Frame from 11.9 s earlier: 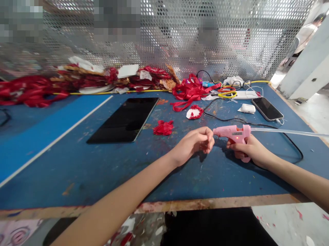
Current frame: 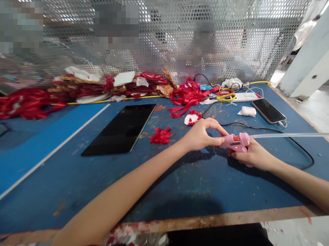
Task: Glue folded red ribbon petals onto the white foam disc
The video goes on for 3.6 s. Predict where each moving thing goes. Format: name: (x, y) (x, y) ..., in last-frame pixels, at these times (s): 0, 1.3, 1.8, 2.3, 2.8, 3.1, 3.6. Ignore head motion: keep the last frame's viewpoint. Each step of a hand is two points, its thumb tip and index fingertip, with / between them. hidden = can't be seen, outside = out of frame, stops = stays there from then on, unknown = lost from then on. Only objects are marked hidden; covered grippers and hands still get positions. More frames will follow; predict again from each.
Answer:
left hand: (224, 140)/(227, 139) (222, 138)/(226, 134) (222, 138)/(228, 133) (221, 139)/(228, 134) (215, 138)/(228, 133) stops

